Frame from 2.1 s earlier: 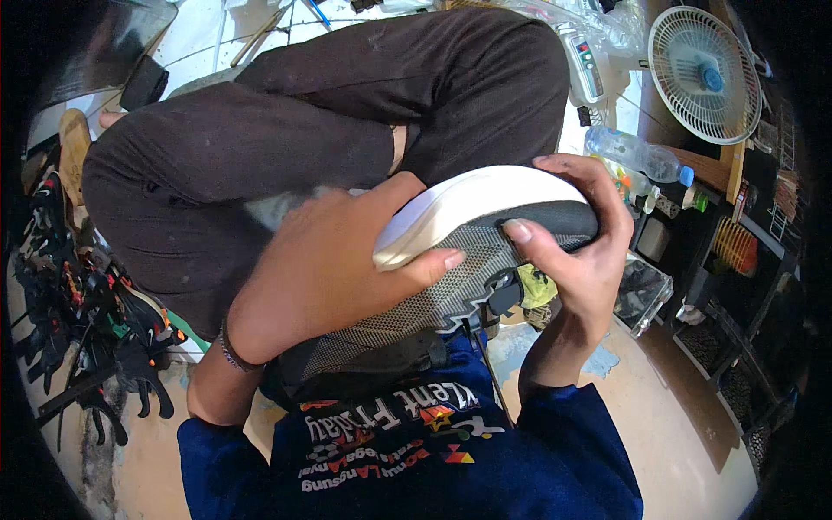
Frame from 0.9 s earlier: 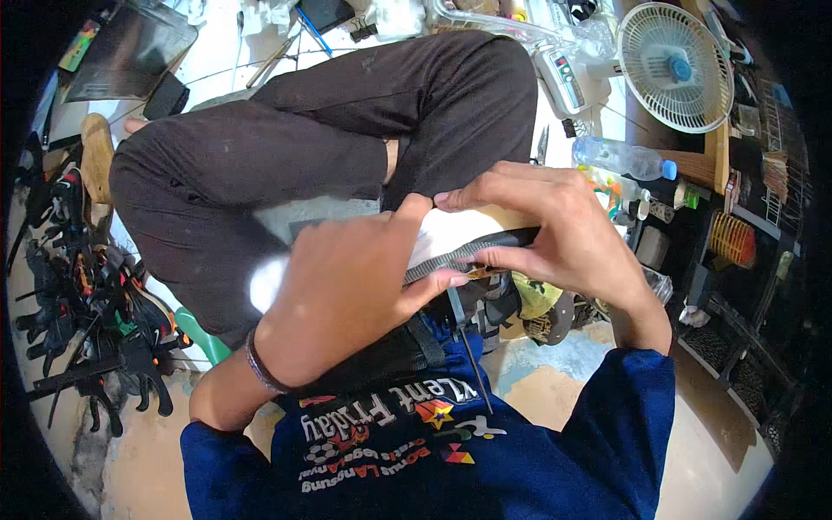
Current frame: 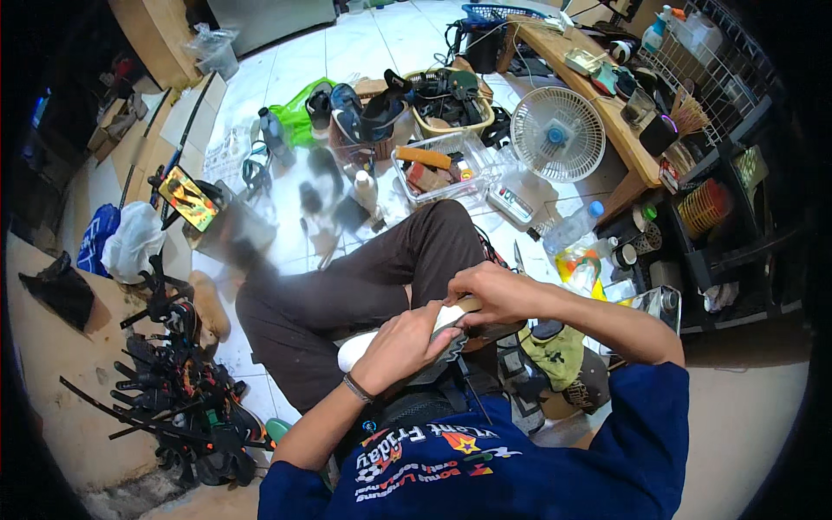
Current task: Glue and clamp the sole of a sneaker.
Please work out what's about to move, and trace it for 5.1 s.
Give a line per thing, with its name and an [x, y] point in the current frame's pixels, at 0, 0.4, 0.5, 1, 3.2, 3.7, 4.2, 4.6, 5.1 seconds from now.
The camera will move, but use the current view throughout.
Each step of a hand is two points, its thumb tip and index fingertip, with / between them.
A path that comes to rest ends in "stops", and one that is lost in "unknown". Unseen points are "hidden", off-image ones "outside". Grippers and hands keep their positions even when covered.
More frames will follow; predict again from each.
gray mesh sneaker with white sole, fitted with an orange block and bar clamp: [419, 338] [389, 322] [371, 316] [338, 305] hidden [326, 314] [346, 301] [357, 289] [427, 294]
black spring clamp: hidden hidden hidden hidden [444, 87] [455, 78] [530, 82] [565, 266] [532, 280]
blue and black shoe with strap: [382, 109] [382, 109] [382, 109] [376, 102] [346, 119] stops
left hand: [456, 330]/[442, 311] [381, 309]/[379, 307] [355, 304]/[358, 300] [316, 295]/[326, 296] unknown
right hand: [465, 325]/[454, 301] [380, 272]/[382, 261] [372, 223]/[376, 217] [352, 133]/[363, 124] [450, 69]/[441, 68] [433, 30]/[449, 27] [525, 48]/[529, 20] [611, 229]/[571, 211] [612, 253]/[553, 237]

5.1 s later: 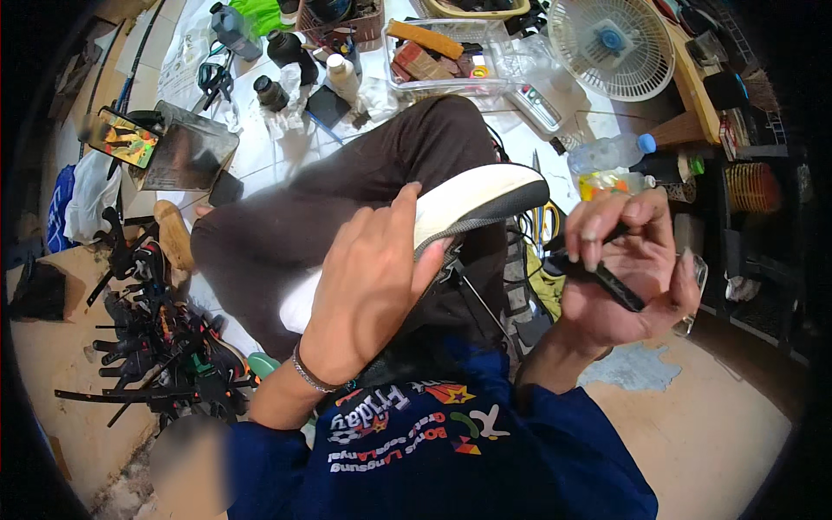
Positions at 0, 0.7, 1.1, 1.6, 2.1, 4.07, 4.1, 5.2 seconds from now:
gray mesh sneaker with white sole, fitted with an orange block and bar clamp: [419, 240] [435, 258] [444, 259] [438, 267] [436, 270] [295, 334] [292, 336] [217, 233]
black spring clamp: [582, 264] [534, 227] [527, 215] [524, 215] [517, 215] [195, 360] [195, 362] hidden
left hand: [438, 246]/[414, 187] [488, 241]/[473, 180] [490, 247]/[480, 189] [491, 248]/[485, 194] [488, 246]/[482, 200] [286, 353]/[251, 277] [287, 357]/[251, 281] [240, 305]/[277, 240]
right hand: [701, 266]/[631, 209] [657, 239]/[594, 228] [652, 213]/[578, 229] [654, 204]/[573, 231] [638, 179]/[560, 221] [276, 402]/[211, 311] [275, 403]/[206, 319] [290, 380]/[295, 239]

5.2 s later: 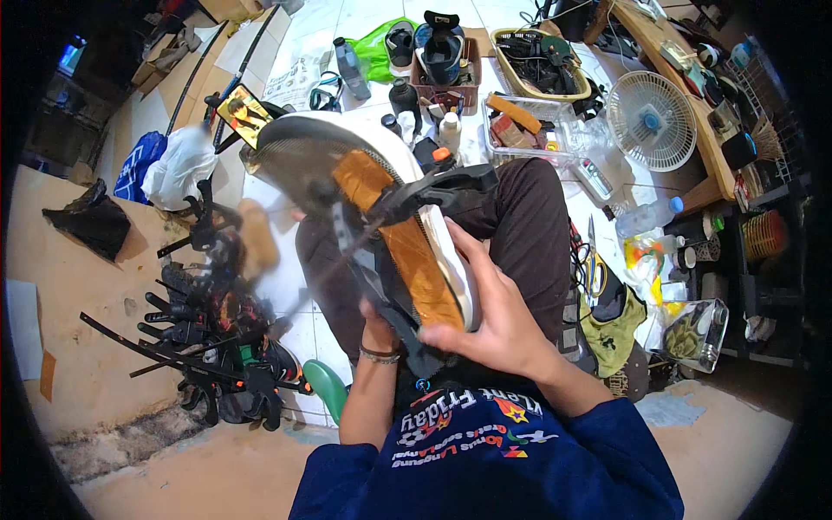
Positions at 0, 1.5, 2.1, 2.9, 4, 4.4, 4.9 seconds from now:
gray mesh sneaker with white sole, fitted with an orange block and bar clamp: [370, 214] [265, 269] [265, 268] [281, 259] [330, 227] [331, 229] [348, 227]
black spring clamp: hidden hidden hidden outside [533, 223] [460, 186] [493, 218]
left hand: [357, 286]/[401, 242] [245, 261]/[267, 240] [258, 256]/[277, 236] [270, 264]/[285, 241] [368, 273]/[358, 232] [384, 275]/[360, 235] [398, 270]/[375, 233]
right hand: [423, 335]/[451, 227] [520, 94]/[529, 89] [506, 50]/[514, 45] outside [554, 248]/[546, 209] [469, 237]/[455, 202] [509, 235]/[492, 201]

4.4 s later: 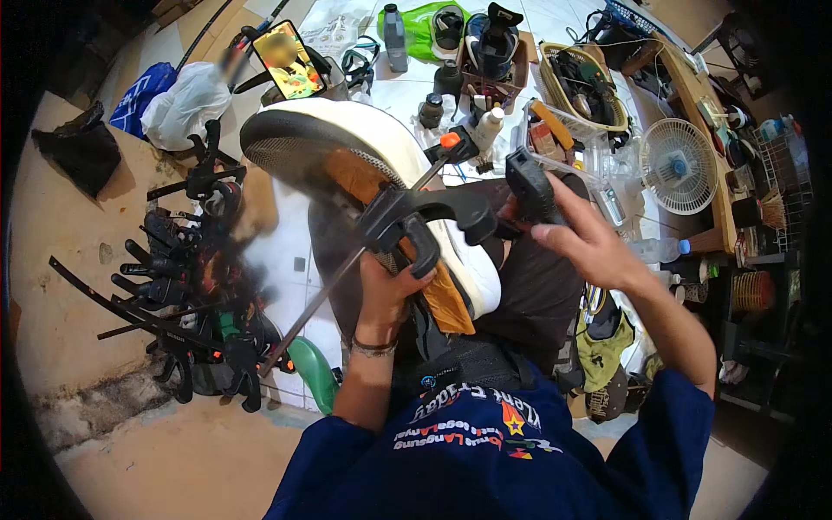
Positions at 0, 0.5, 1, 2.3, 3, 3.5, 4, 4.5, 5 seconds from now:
gray mesh sneaker with white sole, fitted with an orange block and bar clamp: [377, 201] [395, 204] [399, 199] [363, 209] [410, 292] [425, 284] [434, 282] [428, 283] [375, 311]
black spring clamp: [528, 188] [541, 226] hidden hidden [599, 279] [611, 283] [582, 273] [553, 276] [548, 277]
left hand: [433, 265]/[406, 215] [445, 261]/[421, 216] [470, 266]/[440, 217] [462, 253]/[429, 207] [374, 222]/[341, 171] [420, 211]/[378, 166] [433, 248]/[419, 217] [434, 247]/[416, 221] [445, 215]/[402, 187]
right hand: [530, 242]/[516, 203] [553, 246]/[543, 209] [533, 236]/[555, 209] [527, 241]/[536, 175] [726, 233]/[665, 203] [735, 281]/[676, 316] [736, 262]/[680, 314] [729, 211]/[660, 272] [718, 292]/[532, 53]

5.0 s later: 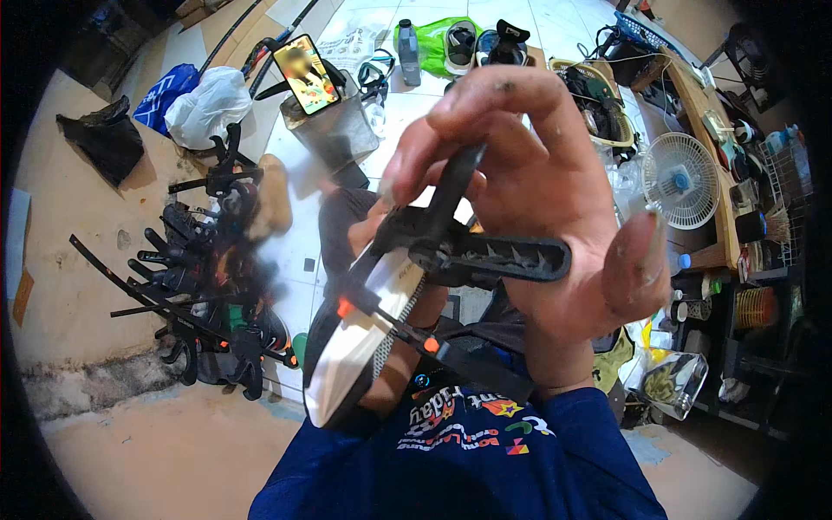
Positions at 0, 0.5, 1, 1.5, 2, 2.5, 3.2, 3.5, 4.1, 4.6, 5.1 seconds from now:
gray mesh sneaker with white sole, fitted with an orange block and bar clamp: [370, 305] [312, 226] [320, 207] [270, 276] [272, 251] [407, 239] [541, 191] [553, 189] [520, 206] [525, 221] [532, 269]
black spring clamp: hidden hidden hidden hidden [244, 294] [389, 277] [485, 196] [497, 189] [467, 148] [505, 148] [609, 172]
black spring clamp: [449, 240] [397, 116] [418, 131] [322, 249] hidden hidden hidden hidden hidden hidden hidden
left hand: [438, 220]/[400, 193] [390, 222]/[352, 185] [394, 222]/[363, 198] [292, 285]/[281, 268] [298, 285]/[270, 282] [373, 299]/[340, 264] [460, 254]/[446, 183] [475, 246]/[467, 179] [476, 251]/[455, 191] [472, 299]/[468, 198] [470, 369]/[486, 247]
right hand: [614, 252]/[455, 78] [642, 157]/[608, 111] [582, 225]/[574, 211] [588, 245]/[580, 257] [569, 243]/[583, 281] [561, 224]/[556, 231] [602, 210]/[572, 142] [600, 202]/[584, 144] [574, 176]/[567, 150] [604, 168]/[588, 139] [644, 168]/[607, 137]

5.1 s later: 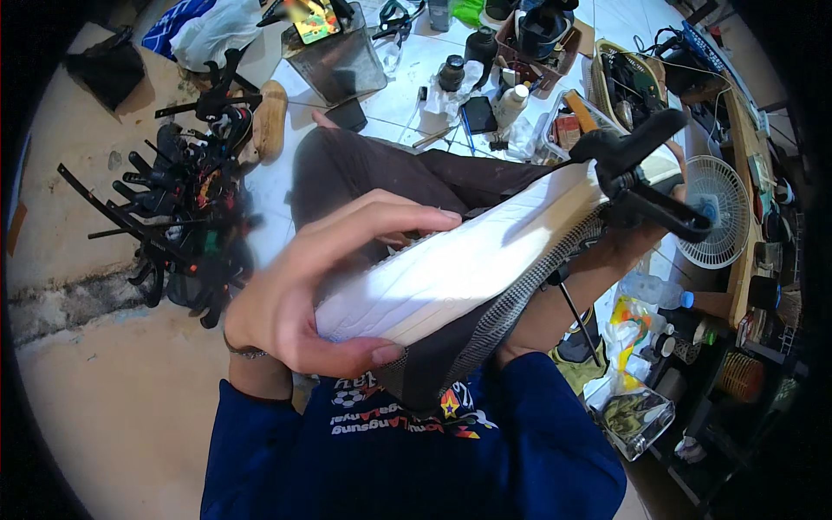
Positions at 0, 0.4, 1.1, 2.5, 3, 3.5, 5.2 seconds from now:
gray mesh sneaker with white sole, fitted with an orange block and bar clamp: [494, 266] [475, 264] [475, 240] [472, 241] [469, 219] [469, 213] [460, 297]
black spring clamp: [630, 175] [614, 157] [583, 109] [528, 104] [443, 135] [440, 135] [502, 221]
black spring clamp: hidden hidden hidden hidden hidden [468, 271] [475, 326]
left hand: [372, 372]/[437, 226] [373, 367]/[420, 223] [397, 372]/[432, 301] [378, 385]/[398, 223] [414, 290]/[407, 214] [393, 259]/[402, 209] [443, 305]/[447, 270]
right hand: [676, 186]/[641, 134] [655, 169]/[620, 121] [662, 158]/[631, 117] [657, 150]/[633, 122] [561, 123]/[567, 119] [562, 126]/[566, 119] [478, 296]/[478, 270]

